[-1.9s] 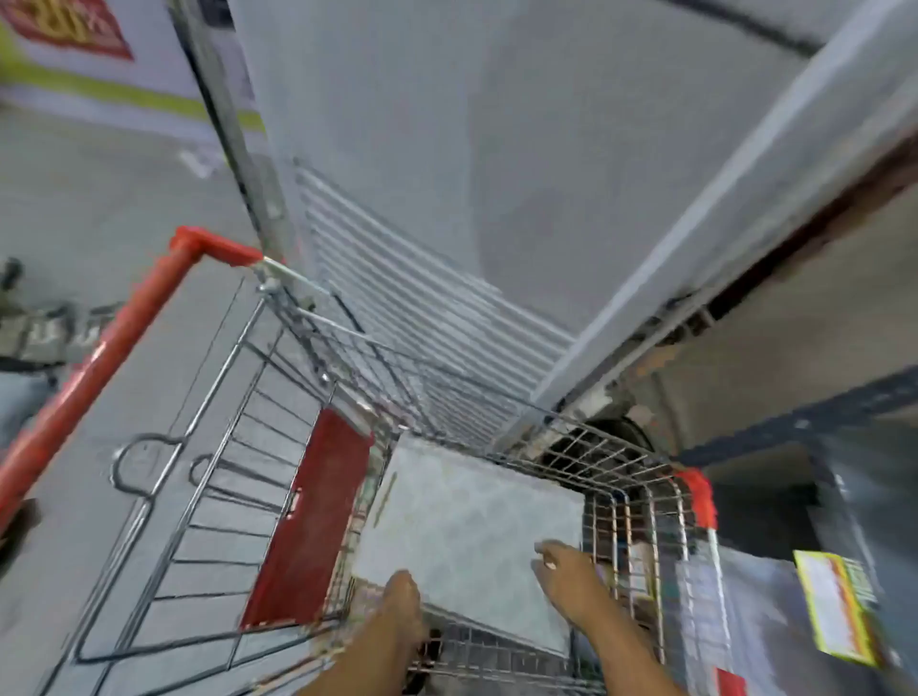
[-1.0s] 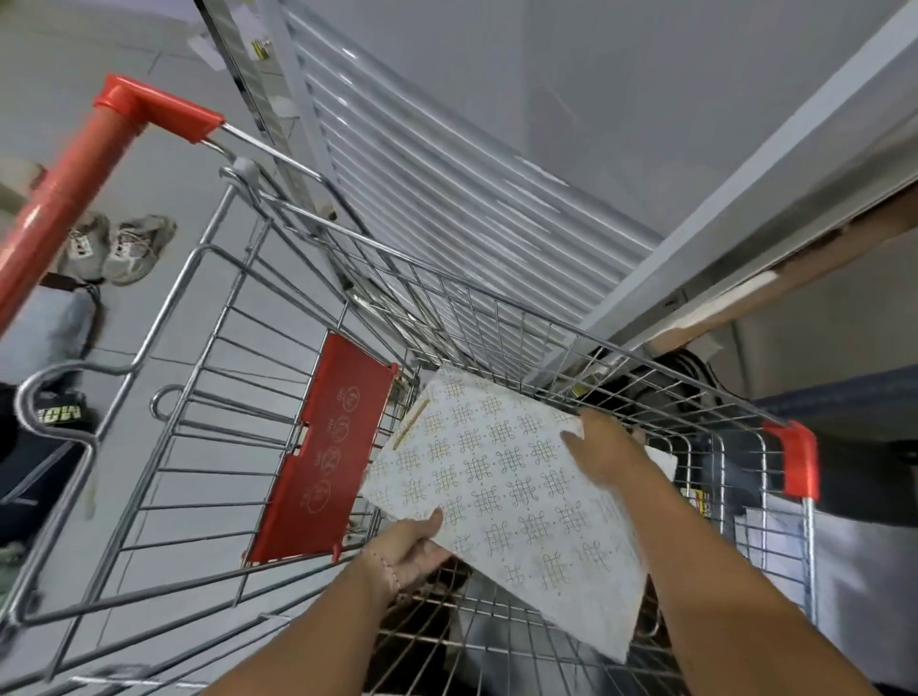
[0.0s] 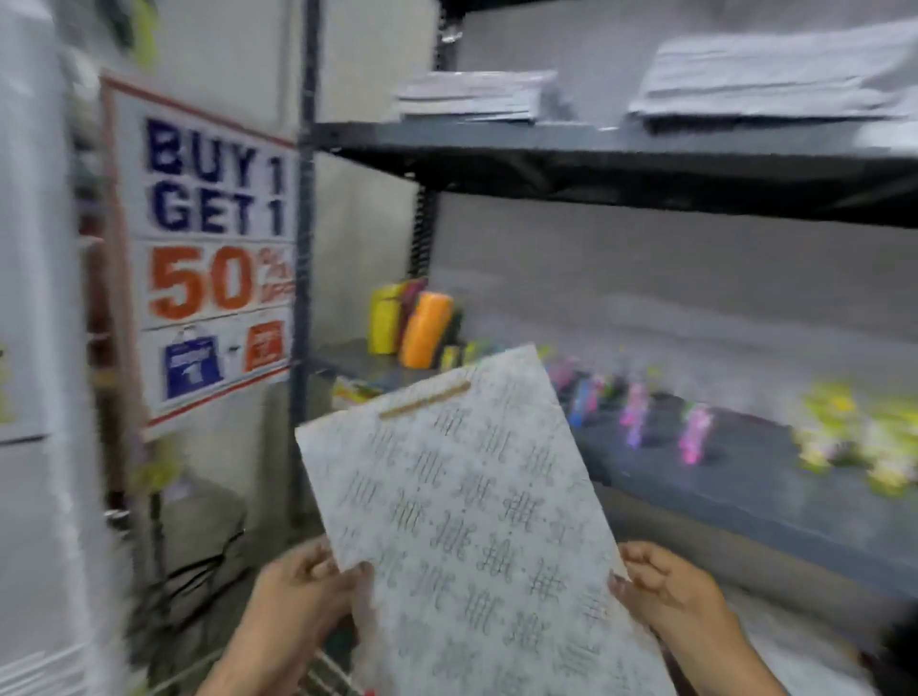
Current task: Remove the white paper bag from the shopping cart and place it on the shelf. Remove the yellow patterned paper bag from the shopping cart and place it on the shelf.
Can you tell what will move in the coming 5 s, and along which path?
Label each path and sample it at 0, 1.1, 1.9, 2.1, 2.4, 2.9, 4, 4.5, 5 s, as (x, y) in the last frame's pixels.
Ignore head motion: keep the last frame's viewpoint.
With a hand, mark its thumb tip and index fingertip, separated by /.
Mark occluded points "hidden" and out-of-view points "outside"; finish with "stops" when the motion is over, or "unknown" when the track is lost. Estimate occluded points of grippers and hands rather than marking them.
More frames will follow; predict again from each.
white paper bag with gold knot pattern: (485, 552) outside outside outside outside outside outside (780, 672) (780, 672)
left hand: (373, 575)/(362, 576) outside outside/(712, 683) outside/(730, 668) outside/(721, 689) outside outside outside outside
right hand: (602, 603)/(601, 577) outside outside outside outside outside outside (589, 634)/(576, 622) outside

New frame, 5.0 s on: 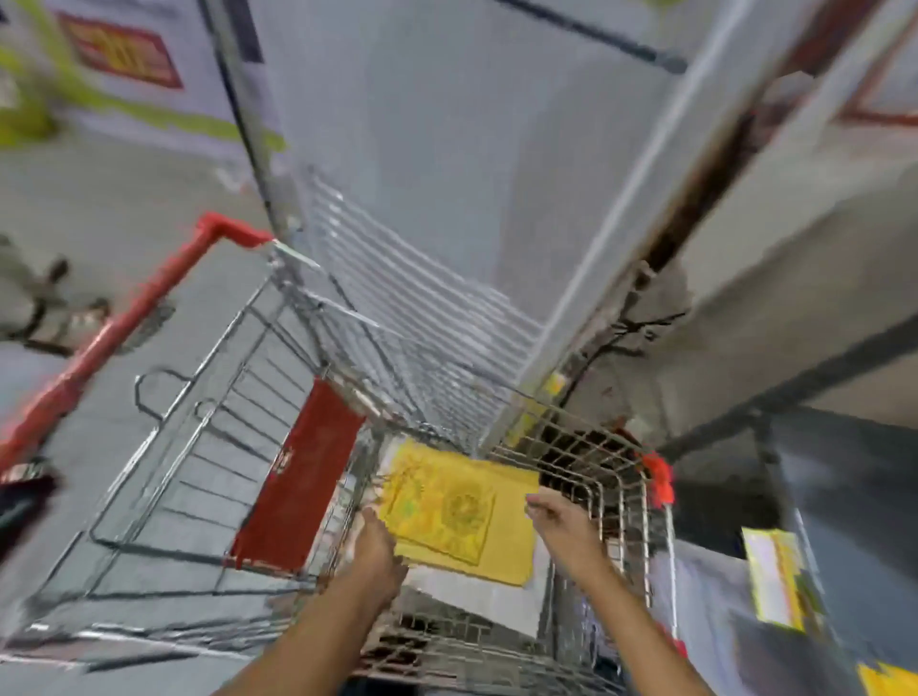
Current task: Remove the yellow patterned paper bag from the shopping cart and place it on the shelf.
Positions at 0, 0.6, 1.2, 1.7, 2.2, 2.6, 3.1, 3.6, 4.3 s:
yellow floral patterned paper bag: (440, 511) (431, 521) (562, 521) hidden hidden outside outside outside outside
left hand: (381, 503)/(397, 515) (411, 543)/(419, 536) (496, 513)/(502, 519) unknown
right hand: (534, 523)/(525, 513) (464, 491)/(466, 484) (621, 569)/(622, 557) unknown

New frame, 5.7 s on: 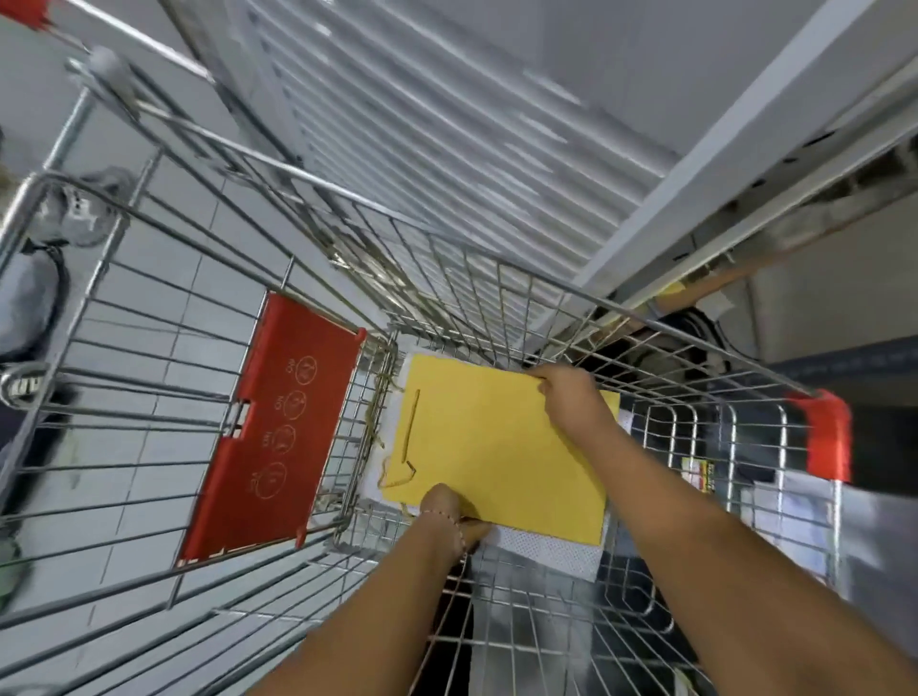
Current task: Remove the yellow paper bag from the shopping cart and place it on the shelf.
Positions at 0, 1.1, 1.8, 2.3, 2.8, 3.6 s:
plain yellow paper bag: (498, 448) hidden hidden hidden hidden outside

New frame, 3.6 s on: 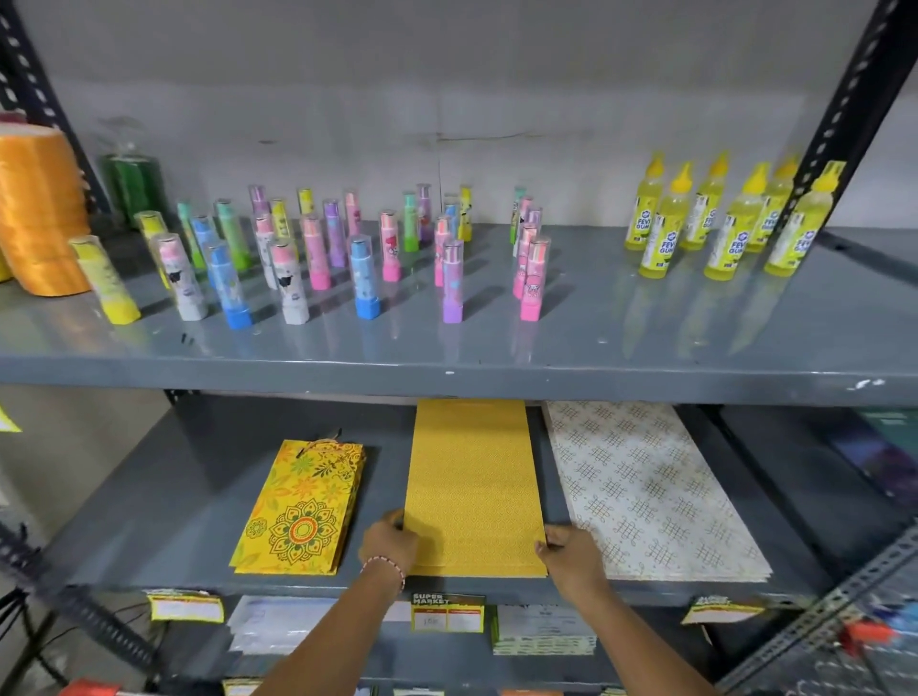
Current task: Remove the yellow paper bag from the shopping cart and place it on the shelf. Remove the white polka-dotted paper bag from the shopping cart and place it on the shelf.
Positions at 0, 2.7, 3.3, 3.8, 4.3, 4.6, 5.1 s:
white polka-dotted paper bag: hidden outside (436, 540) (715, 426) (653, 555) (603, 668) (658, 604)
left hand: (406, 539)/(411, 521) outside outside/(17, 676) (505, 362)/(501, 328) (484, 537)/(487, 505) outside/(463, 666) (581, 646)/(567, 592)
right hand: (536, 548)/(535, 541) outside (731, 559)/(706, 535) outside outside/(904, 609) outside (784, 616)/(782, 604)

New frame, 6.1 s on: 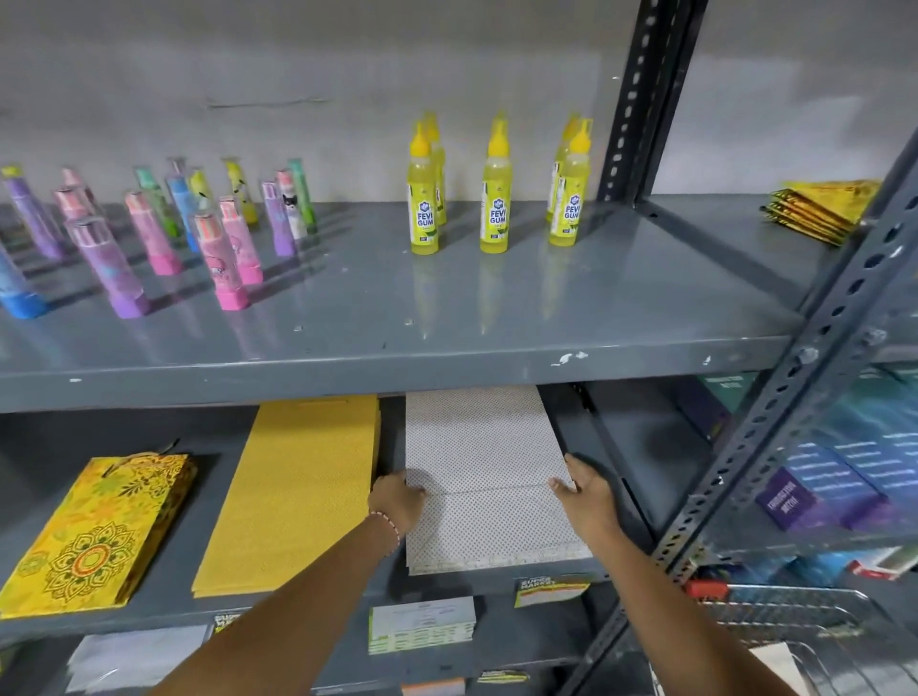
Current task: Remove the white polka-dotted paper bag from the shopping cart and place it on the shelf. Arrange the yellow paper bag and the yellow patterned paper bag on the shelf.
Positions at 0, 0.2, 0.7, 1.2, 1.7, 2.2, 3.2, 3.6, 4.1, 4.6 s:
left hand: (418, 492)/(418, 491) (416, 491)/(414, 483) (436, 591)/(416, 527) (427, 595)/(416, 527) (384, 577)/(361, 505) (211, 612)/(213, 561) (196, 624)/(203, 560) outside outside/(23, 587) outside/(17, 589)
right hand: (551, 488)/(565, 463) (551, 489)/(565, 463) (569, 569)/(564, 496) (573, 565)/(569, 506) (549, 550)/(557, 498) (339, 587)/(364, 530) (334, 609)/(355, 551) (74, 657)/(111, 589) (110, 619)/(137, 559) (106, 618)/(130, 571)

